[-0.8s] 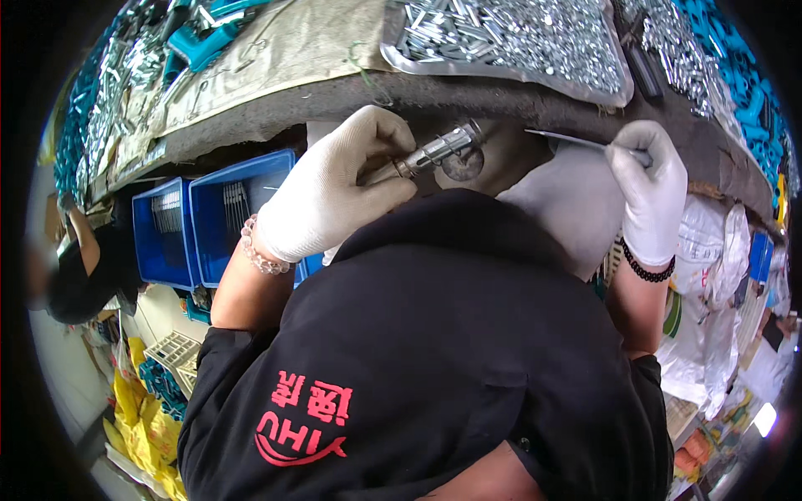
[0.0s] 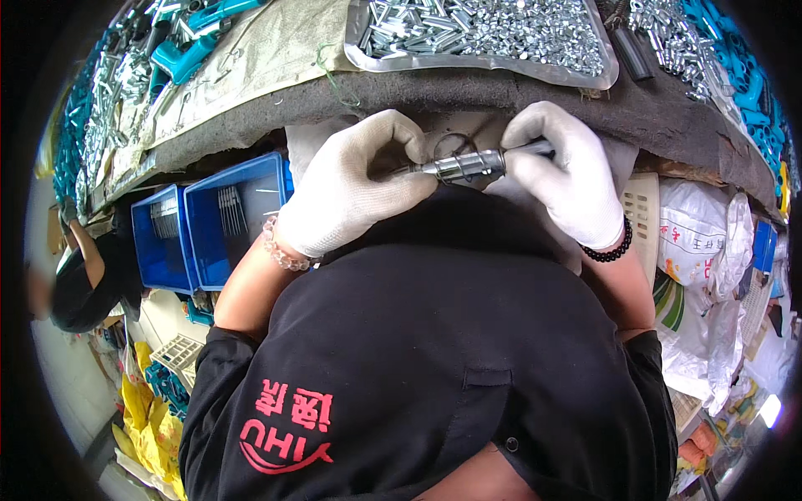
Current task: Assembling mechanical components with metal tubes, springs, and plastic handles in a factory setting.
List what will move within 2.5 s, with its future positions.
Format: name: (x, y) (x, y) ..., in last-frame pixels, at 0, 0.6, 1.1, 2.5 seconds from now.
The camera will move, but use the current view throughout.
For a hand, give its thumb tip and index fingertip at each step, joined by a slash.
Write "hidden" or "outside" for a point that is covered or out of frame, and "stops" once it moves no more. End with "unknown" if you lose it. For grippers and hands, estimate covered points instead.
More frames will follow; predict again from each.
metal tube assembly with spring: (456, 167) (443, 162) (340, 169) (322, 174)
thin metal rod with thick end: (524, 152) (499, 147) (386, 133) hidden
teal plastic handle: (226, 10) (226, 10) (226, 10) (442, 135)
left hand: (423, 187)/(414, 159) (413, 185)/(406, 159) (312, 197)/(318, 172) (294, 189)/(294, 177)
right hand: (512, 155)/(514, 149) (521, 131)/(511, 124) (436, 90)/(422, 77) (462, 102)/(457, 86)

